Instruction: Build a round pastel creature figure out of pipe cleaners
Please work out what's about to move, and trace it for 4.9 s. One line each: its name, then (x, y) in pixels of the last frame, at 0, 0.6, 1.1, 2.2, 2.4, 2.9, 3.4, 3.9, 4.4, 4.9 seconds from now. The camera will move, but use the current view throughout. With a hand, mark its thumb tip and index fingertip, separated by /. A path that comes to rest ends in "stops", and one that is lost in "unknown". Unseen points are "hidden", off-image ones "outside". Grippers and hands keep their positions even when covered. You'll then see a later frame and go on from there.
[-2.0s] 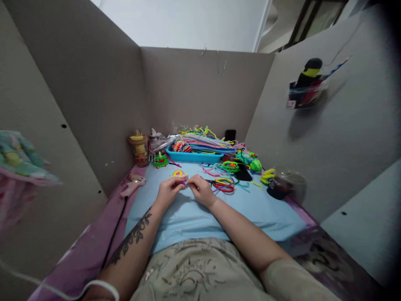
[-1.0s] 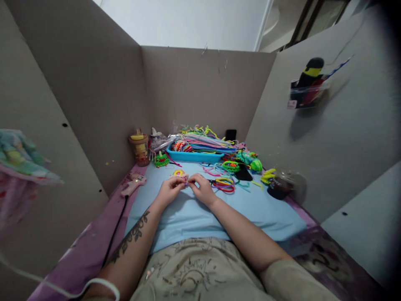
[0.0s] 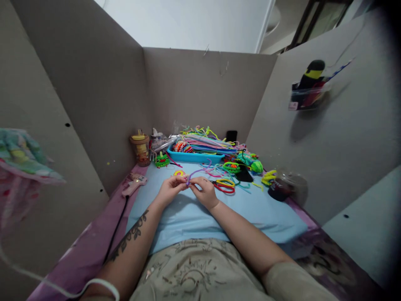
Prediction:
purple pipe cleaner: (194, 173) (186, 172) (184, 169) (183, 176) (183, 176) (183, 176) (183, 176) (181, 175) (182, 178) (190, 177)
left hand: (188, 185)/(186, 183) (188, 185)/(186, 184) (187, 183)/(185, 182) (186, 183)/(186, 181) (185, 183)/(187, 182) (186, 184)/(188, 183) (186, 183)/(188, 183) (185, 182)/(187, 181) (181, 178)/(182, 177) (185, 185)/(187, 185)
right hand: (190, 185)/(188, 184) (190, 185)/(186, 183) (189, 185)/(185, 184) (190, 183)/(188, 183) (190, 183)/(188, 183) (191, 183)/(189, 183) (189, 180)/(188, 181) (188, 184)/(183, 183) (189, 186)/(183, 178) (192, 181)/(187, 175)

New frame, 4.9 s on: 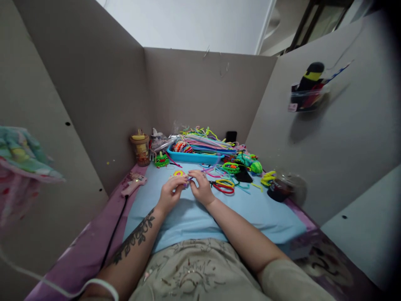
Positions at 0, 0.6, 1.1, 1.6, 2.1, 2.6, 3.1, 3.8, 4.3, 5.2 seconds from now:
purple pipe cleaner: (190, 177) (186, 182) (188, 183) (189, 189) (188, 189) (189, 187) (190, 189) (189, 184) stops
left hand: (185, 185)/(187, 185) (184, 180)/(186, 180) (186, 182)/(187, 185) (191, 193)/(188, 199) (190, 188)/(187, 194) (190, 188)/(188, 191) (188, 190)/(190, 191) (186, 185)/(189, 184) (187, 186)/(190, 185) (189, 187)/(190, 185)
right hand: (192, 181)/(187, 176) (187, 189)/(184, 180) (192, 184)/(186, 184) (190, 189)/(187, 190) (190, 190)/(188, 192) (190, 187)/(189, 190) stops

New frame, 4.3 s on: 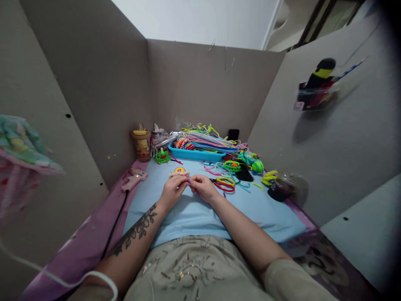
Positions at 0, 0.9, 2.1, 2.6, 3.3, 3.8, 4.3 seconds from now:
right hand: (190, 182)/(190, 184) (189, 183)/(191, 185) (190, 185)/(191, 186) (191, 183)/(191, 186) (190, 182)/(186, 183) (189, 183)/(184, 181) (185, 188)/(180, 186)

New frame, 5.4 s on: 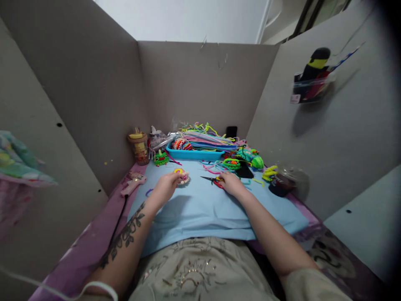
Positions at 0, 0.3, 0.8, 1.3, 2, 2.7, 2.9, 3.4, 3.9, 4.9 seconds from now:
purple pipe cleaner: (150, 192) (159, 194) (160, 189) (161, 192) (182, 175) (188, 183) (188, 183) (176, 171) (165, 161) (165, 161)
small purple pipe cleaner coil: hidden hidden hidden hidden hidden (195, 175) (197, 172) hidden hidden (191, 162)
red and yellow scissors: (218, 181) (218, 181) (220, 177) (198, 183) (211, 189) (205, 190) (207, 188) (222, 180) (223, 183) (224, 188)
left hand: (181, 179)/(185, 180) (189, 189)/(194, 186) (186, 186)/(189, 173) (188, 189)/(188, 184) (180, 179)/(182, 176) (188, 184)/(191, 184) (189, 185)/(192, 184) (169, 159)/(173, 152) (165, 161)/(168, 157) (173, 158)/(177, 154)
right hand: (218, 181)/(218, 179) (218, 182)/(221, 180) (220, 180)/(221, 177) (190, 186)/(196, 185) (206, 195)/(211, 189) (199, 193)/(205, 192) (200, 191)/(207, 195) (223, 180)/(227, 181) (193, 166)/(194, 161) (190, 163)/(190, 164)

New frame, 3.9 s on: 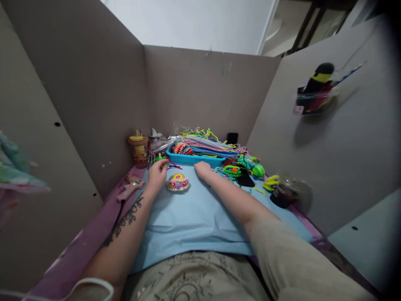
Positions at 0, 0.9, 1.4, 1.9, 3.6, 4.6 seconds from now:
small purple pipe cleaner coil: hidden (192, 168) (192, 170) (193, 173) stops
left hand: (166, 165)/(169, 162) (174, 163)/(178, 160) unknown

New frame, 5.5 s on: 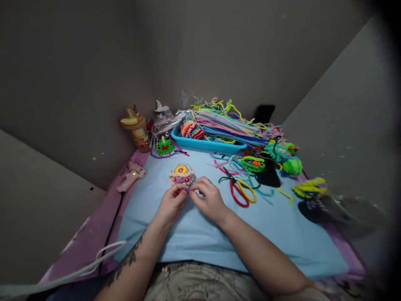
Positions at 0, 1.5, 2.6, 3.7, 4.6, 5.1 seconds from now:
small purple pipe cleaner coil: (187, 190) (190, 190) (200, 180) (195, 187) stops
pink glue gun: (132, 177) (134, 174) (136, 184) (179, 210) (180, 211) (181, 212)
left hand: (189, 189)/(188, 189) (137, 182)/(129, 175) (140, 196)/(150, 183) (177, 217)/(182, 208) (177, 217)/(182, 209) (179, 220)/(185, 209)
right hand: (193, 191)/(190, 193) (196, 193)/(194, 197) (201, 185)/(201, 184) (195, 190)/(196, 189) stops

